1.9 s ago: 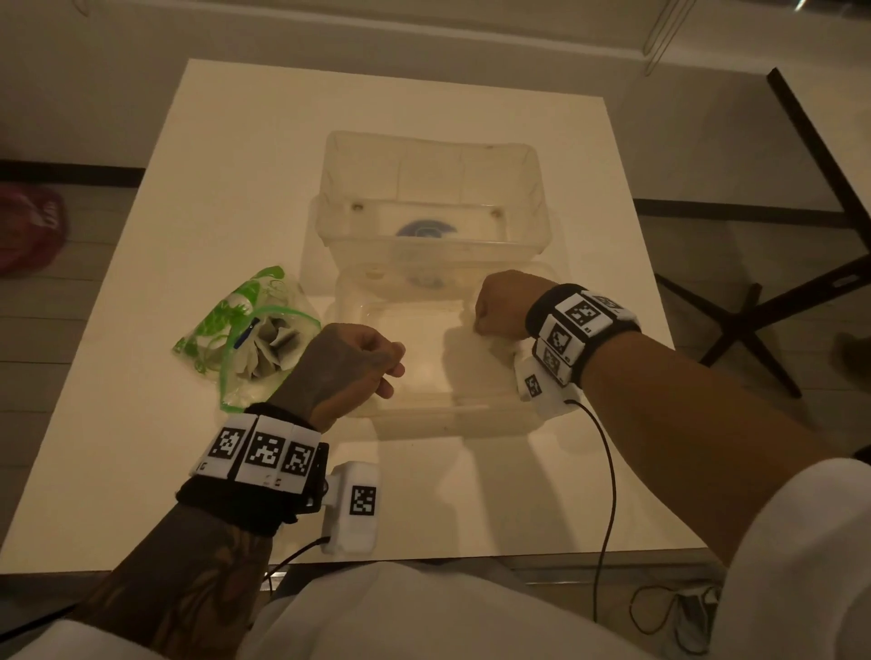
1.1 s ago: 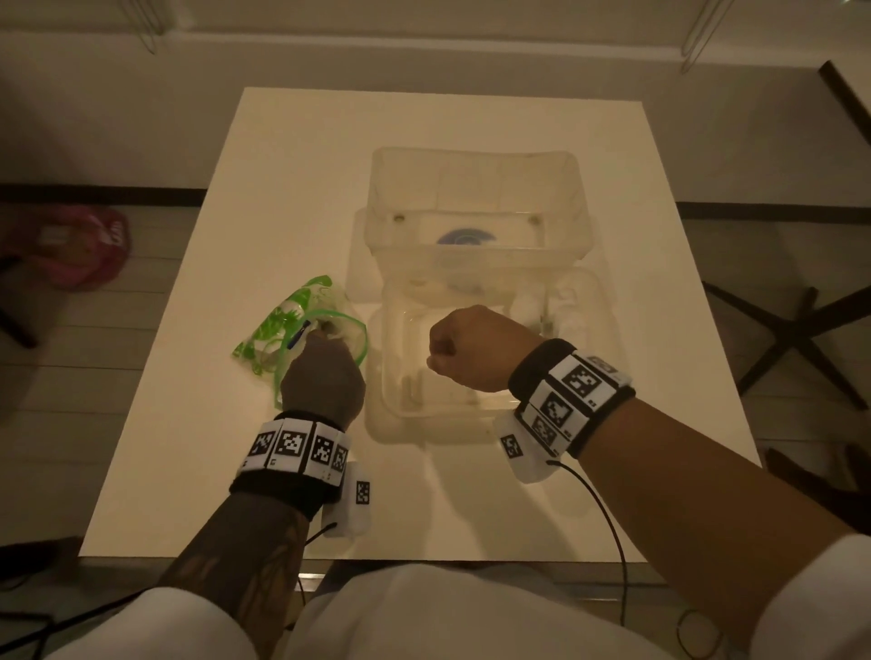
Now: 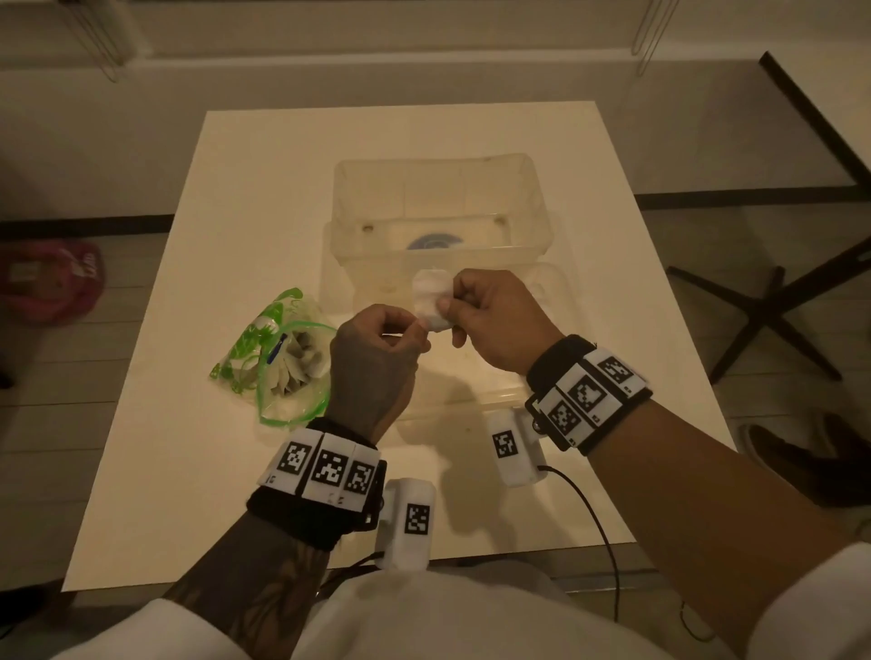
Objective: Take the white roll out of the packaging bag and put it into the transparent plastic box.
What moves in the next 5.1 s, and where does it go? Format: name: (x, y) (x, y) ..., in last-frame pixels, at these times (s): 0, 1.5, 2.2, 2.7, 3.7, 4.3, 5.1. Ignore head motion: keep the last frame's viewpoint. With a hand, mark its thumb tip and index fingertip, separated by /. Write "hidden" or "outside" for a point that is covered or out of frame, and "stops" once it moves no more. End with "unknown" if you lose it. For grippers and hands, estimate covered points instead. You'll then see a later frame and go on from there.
small white roll: (433, 298) (434, 310) (443, 321) (442, 315) (431, 319) (429, 293) (435, 283)
left hand: (422, 315)/(419, 322) (434, 300)/(448, 307) (451, 327)/(464, 339) (419, 308)/(442, 315) (406, 294)/(437, 314) (419, 295)/(403, 290) (422, 292)/(410, 286)
right hand: (443, 298)/(445, 314) (442, 285)/(444, 299) (447, 297)/(431, 281) (467, 284)/(431, 293) (439, 288)/(436, 296) (440, 263)/(443, 282) (433, 251)/(438, 262)

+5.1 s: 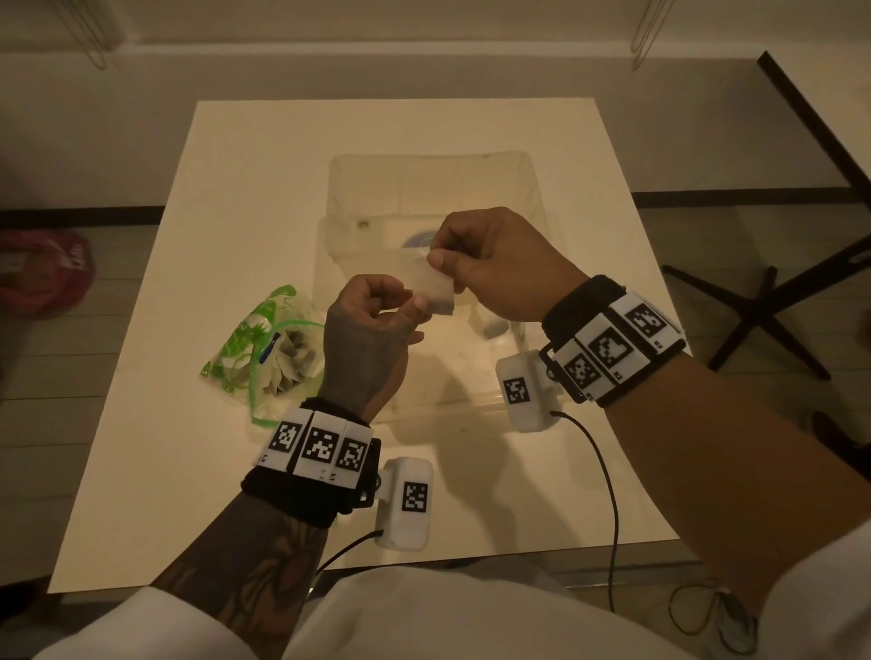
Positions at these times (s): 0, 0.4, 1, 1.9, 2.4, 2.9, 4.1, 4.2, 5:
small white roll: (431, 284) (435, 287) (423, 289) (469, 298) (502, 333) (498, 325) (500, 338) (500, 338) hidden
left hand: (418, 292)/(406, 286) (417, 294)/(421, 297) (417, 290)/(419, 287) (464, 311)/(456, 309) (434, 344)/(435, 355) (431, 349)/(426, 365) (390, 345)/(392, 360) (365, 348)/(368, 363) (303, 377)/(291, 358)
right hand: (430, 252)/(434, 263) (433, 254)/(437, 266) (435, 258)/(430, 271) (469, 266)/(466, 271) (499, 312)/(495, 313) (501, 305)/(509, 299) (492, 316)/(494, 323) (484, 312)/(485, 318) (434, 338)/(432, 348)

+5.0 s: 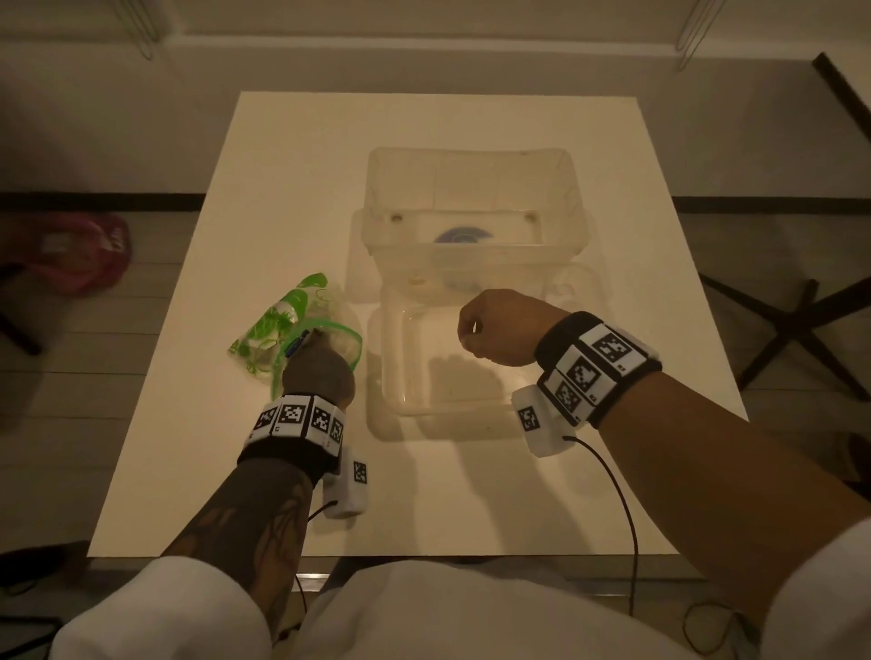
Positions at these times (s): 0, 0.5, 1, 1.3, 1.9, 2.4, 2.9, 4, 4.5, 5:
small white roll: hidden hidden (342, 354) (410, 316) (468, 312) (482, 323) (482, 315) (481, 300) (495, 299) (483, 310)
left hand: (332, 366)/(321, 347) (326, 357)/(324, 357) (335, 331)/(336, 335) (389, 302)/(394, 299) (445, 314)/(451, 320) (462, 312)/(461, 318) (468, 314)/(466, 323) (470, 304)/(484, 297) (481, 309)/(489, 304) (470, 301)/(481, 307)
right hand: (466, 334)/(463, 343) (468, 338)/(466, 347) (451, 323)/(449, 331) (428, 311)/(422, 288) (478, 320)/(483, 319) (506, 321)/(503, 333) (506, 324)/(502, 340) (491, 307)/(505, 300) (487, 311)/(486, 310) (498, 307)/(490, 314)

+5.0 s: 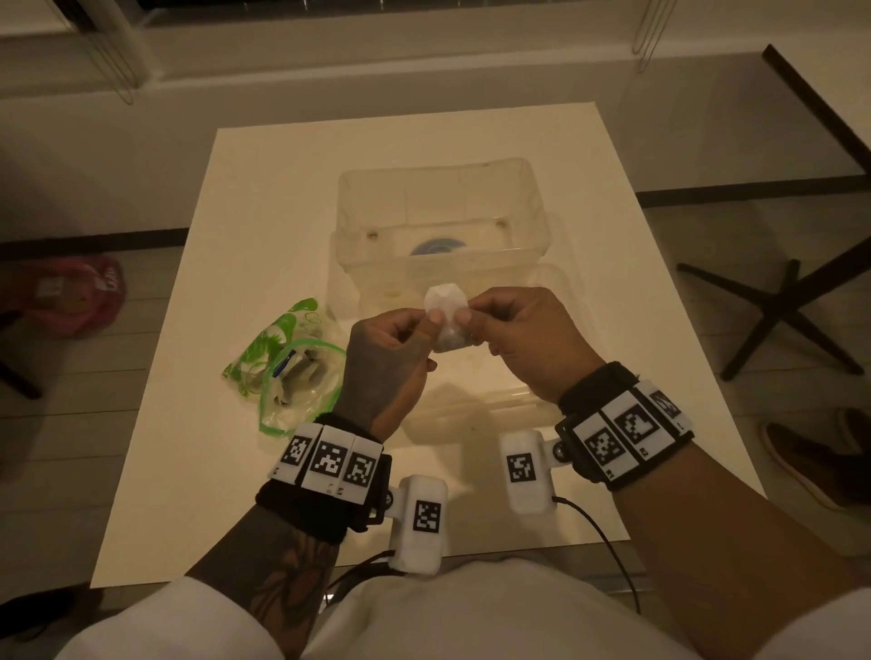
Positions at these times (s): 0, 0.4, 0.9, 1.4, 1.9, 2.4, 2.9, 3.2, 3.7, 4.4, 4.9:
small white roll: (448, 314) (445, 304) (445, 297) (445, 295) (450, 311) (457, 324) (454, 327) (438, 320) (442, 321) (449, 317) (453, 314)
left hand: (434, 307)/(446, 312) (440, 307)/(442, 311) (456, 311)/(460, 308) (468, 312)/(472, 302) (464, 325)/(464, 321) (472, 338)/(477, 344) (465, 335)/(471, 338) (430, 311)/(443, 340) (430, 322)/(450, 319) (444, 316)/(447, 313) (460, 317)/(475, 317)
right hand: (461, 311)/(455, 317) (452, 317)/(444, 310) (452, 299)/(443, 297) (455, 288)/(442, 290) (462, 280)/(467, 295) (455, 300)/(450, 305) (455, 298)/(452, 307) (464, 296)/(435, 272) (452, 297)/(451, 310) (456, 286)/(454, 303) (454, 288)/(450, 302)

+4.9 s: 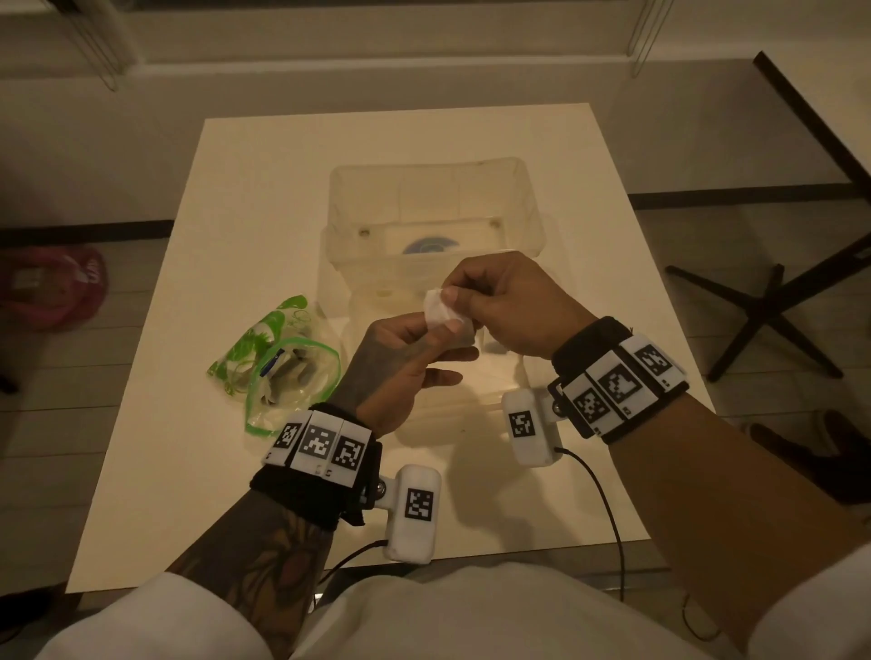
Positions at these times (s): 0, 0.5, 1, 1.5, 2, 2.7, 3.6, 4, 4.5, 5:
small white roll: (446, 316) (454, 329) (502, 327) (503, 339) (504, 343) stops
small white roll: hidden hidden hidden hidden hidden hidden hidden hidden (363, 322) (424, 298)
left hand: (453, 319)/(468, 319) (466, 345)/(465, 342) (432, 364)/(432, 369) (417, 369)/(413, 384) (416, 368)/(411, 383) (313, 367)/(319, 376) (309, 376)/(317, 375) (303, 363)/(314, 364) (359, 318)/(365, 316) (413, 316)/(401, 296)
right hand: (447, 289)/(443, 303) (451, 301)/(450, 308) (507, 319)/(504, 315) (506, 325)/(511, 317) (504, 323)/(501, 326) (507, 320)/(500, 319) (453, 347)/(453, 353) (453, 342)/(453, 349) (385, 325)/(402, 335) (428, 282)/(433, 302)

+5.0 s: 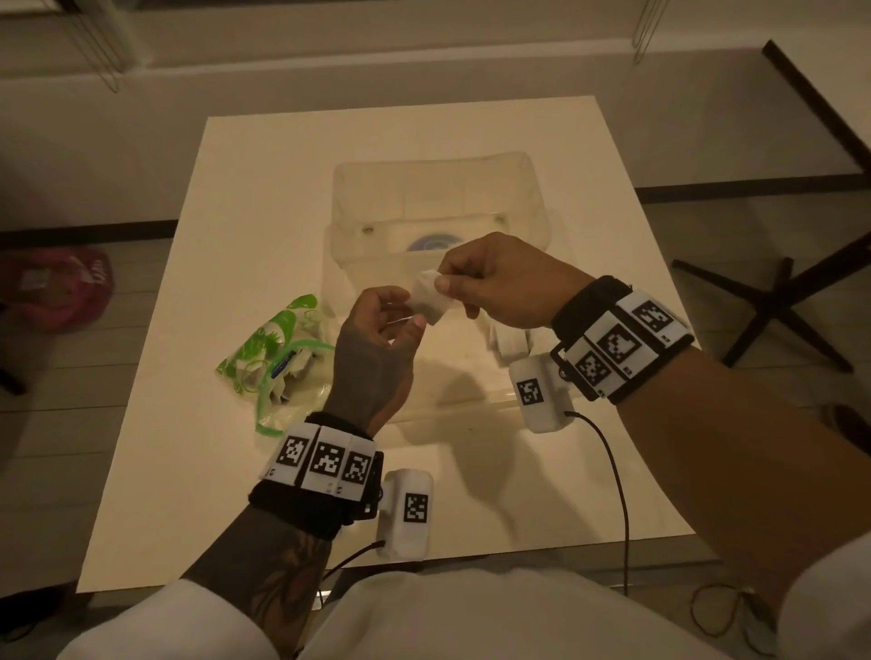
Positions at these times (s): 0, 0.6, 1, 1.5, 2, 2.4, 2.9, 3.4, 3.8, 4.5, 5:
small white roll: (430, 295) (448, 294) (451, 299) (429, 297) (412, 295) (429, 300) (433, 316) (438, 320) (438, 324) (451, 322) (449, 319)
left hand: (420, 314)/(407, 294) (433, 311)/(429, 302) (448, 302)/(447, 307) (422, 292)/(437, 296) (403, 291)/(415, 290) (423, 293)/(438, 294) (440, 308)/(451, 309) (455, 332)/(462, 331) (448, 321)/(464, 334) (452, 322)/(465, 320) (461, 331)/(469, 330)
right hand: (434, 280)/(440, 299) (444, 272)/(451, 282) (448, 277)/(448, 288) (456, 272)/(453, 237) (450, 295)/(439, 249) (433, 278)/(433, 286) (432, 285)/(431, 294) (426, 297)/(431, 310) (428, 298)/(431, 309) (448, 290)/(433, 300) (436, 295)/(436, 285)

